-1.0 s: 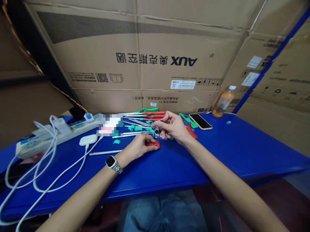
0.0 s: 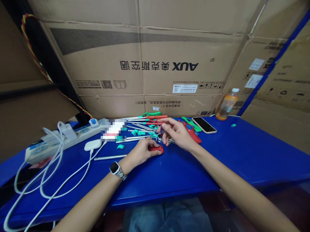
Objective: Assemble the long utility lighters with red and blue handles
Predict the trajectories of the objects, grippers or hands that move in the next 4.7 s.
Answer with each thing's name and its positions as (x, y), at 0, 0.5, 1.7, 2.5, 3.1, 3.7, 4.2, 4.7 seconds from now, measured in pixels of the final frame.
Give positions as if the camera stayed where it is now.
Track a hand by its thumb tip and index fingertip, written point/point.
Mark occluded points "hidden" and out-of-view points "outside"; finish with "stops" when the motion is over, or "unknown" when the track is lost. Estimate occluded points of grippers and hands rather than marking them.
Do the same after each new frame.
red long utility lighter: (141, 153) (141, 152) (145, 141) (151, 110) (151, 117) (155, 123) (160, 143) (161, 144)
clear-handled screwdriver: (161, 132) (160, 134) hidden (167, 147) stops
left hand: (163, 152)/(160, 150) (163, 152)/(160, 150) (147, 144)/(152, 135) (139, 111)/(140, 111) (137, 120)/(139, 121) (135, 118)/(138, 116) (135, 131)/(138, 130) (140, 128)/(140, 127)
right hand: (161, 125)/(159, 125) (159, 128)/(161, 128) (157, 147)/(155, 140) (163, 112)/(162, 112) (164, 120)/(160, 115) (161, 129)/(161, 129) (155, 142)/(156, 143) (155, 139)/(156, 142)

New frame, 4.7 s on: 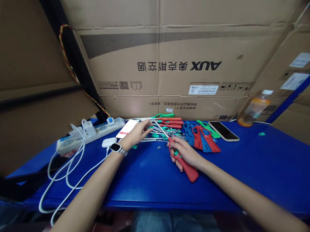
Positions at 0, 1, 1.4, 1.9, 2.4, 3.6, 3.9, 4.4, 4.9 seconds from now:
red long utility lighter: (175, 148) (179, 157) (177, 152) (177, 150) (173, 145) (174, 127) (171, 116) (169, 112) (165, 115)
green plastic collar: hidden (156, 128) (168, 138) (173, 144) hidden (168, 121) (166, 114) (165, 111) (161, 115)
left hand: (153, 129)/(153, 128) (156, 125)/(157, 125) (171, 134)/(171, 136) (178, 143)/(174, 145) (172, 138)/(173, 135) (159, 119)/(161, 124) (154, 118)/(155, 119) (153, 116)/(156, 115) (149, 120)/(153, 119)
right hand: (168, 143)/(169, 146) (168, 145)/(170, 153) (172, 144)/(171, 144) (169, 151)/(169, 135) (167, 151)/(170, 137) (175, 130)/(172, 135) (179, 119)/(175, 115) (178, 115)/(173, 112) (176, 118)/(169, 115)

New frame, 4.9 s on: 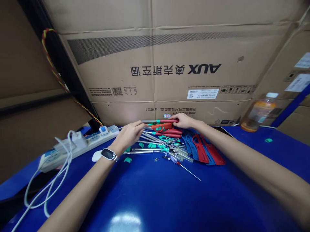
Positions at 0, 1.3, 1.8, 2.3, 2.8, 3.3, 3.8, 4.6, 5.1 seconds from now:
red long utility lighter: (163, 121) (162, 130) stops
orange-red long utility lighter: (157, 128) (162, 147) (166, 150) (174, 163) (172, 162) (175, 165) (177, 166) (168, 159) (169, 160)
green plastic collar: hidden hidden hidden hidden hidden (142, 133) (146, 135) (161, 150) (166, 148)
left hand: (144, 129)/(149, 127) (160, 151)/(163, 147) (161, 153)/(164, 149) (151, 146)/(150, 146) (153, 145)/(155, 144) (144, 128)/(147, 129) (146, 130)/(151, 134) (165, 143)/(157, 150) (174, 152)/(165, 158)
right hand: (175, 124)/(167, 121) (165, 152)/(166, 150) (165, 154)/(165, 155) (163, 153)/(164, 157) (161, 151)/(162, 157) (164, 156)/(164, 161) (164, 155)/(164, 162) (161, 162)/(163, 158) (159, 164)/(162, 151)

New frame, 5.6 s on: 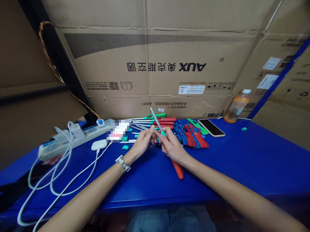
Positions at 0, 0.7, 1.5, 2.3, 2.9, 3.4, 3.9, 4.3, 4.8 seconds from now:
orange-red long utility lighter: (166, 142) (167, 132) (166, 133) (158, 126) (159, 117) stops
green plastic collar: (163, 133) (167, 131) (171, 128) (160, 117) (153, 117) (153, 117) hidden hidden hidden
blue lighter handle shell: hidden hidden hidden hidden hidden hidden hidden (179, 126) (163, 154)
left hand: (156, 127)/(157, 140) (170, 145)/(170, 143) (165, 144)/(164, 146) (164, 138)/(164, 134) (143, 125)/(150, 115) (150, 123)/(153, 117) (173, 127)/(175, 128) (173, 128)/(173, 129) (156, 158)/(150, 158)
right hand: (157, 135)/(159, 135) (171, 120)/(166, 129) (168, 117)/(175, 128) (154, 135)/(158, 133) (164, 120)/(164, 118) (167, 117)/(165, 114) (179, 134)/(182, 134) (182, 133)/(182, 134) (165, 139)/(166, 141)

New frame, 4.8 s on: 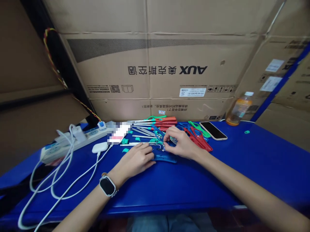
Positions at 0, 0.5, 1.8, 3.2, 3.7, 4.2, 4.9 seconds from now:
blue lighter handle shell: (163, 157) (158, 160) (155, 160) (156, 162) stops
left hand: (155, 162)/(150, 161) (152, 147)/(152, 138) (151, 158)/(145, 153) (148, 137)/(150, 138) (148, 146)/(148, 146) (149, 139)/(151, 139) (150, 133)/(150, 133)
right hand: (165, 142)/(165, 144) (157, 147)/(155, 146) (168, 142)/(170, 138) (162, 150)/(165, 146) (164, 151)/(165, 148) (161, 148)/(162, 146) (159, 149)/(159, 144)

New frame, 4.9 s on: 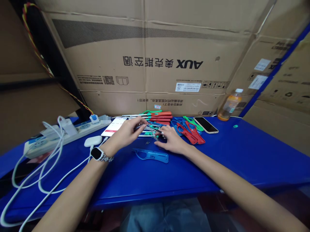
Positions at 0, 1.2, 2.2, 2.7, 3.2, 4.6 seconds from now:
blue lighter handle shell: (152, 155) (152, 155) (152, 154) (153, 156) (153, 154) (159, 156)
small black igniter with wire: (159, 132) (148, 146) (151, 153) (152, 154) (153, 154) hidden
left hand: (147, 125)/(146, 126) (136, 144)/(138, 145) (148, 153)/(151, 154) (149, 154)/(153, 157) (148, 154)/(152, 159) (152, 146)/(151, 146)
right hand: (155, 142)/(155, 137) (151, 150)/(152, 149) (152, 154)/(152, 154) (158, 155)/(157, 157) (159, 155)/(158, 157) (156, 146)/(154, 145)

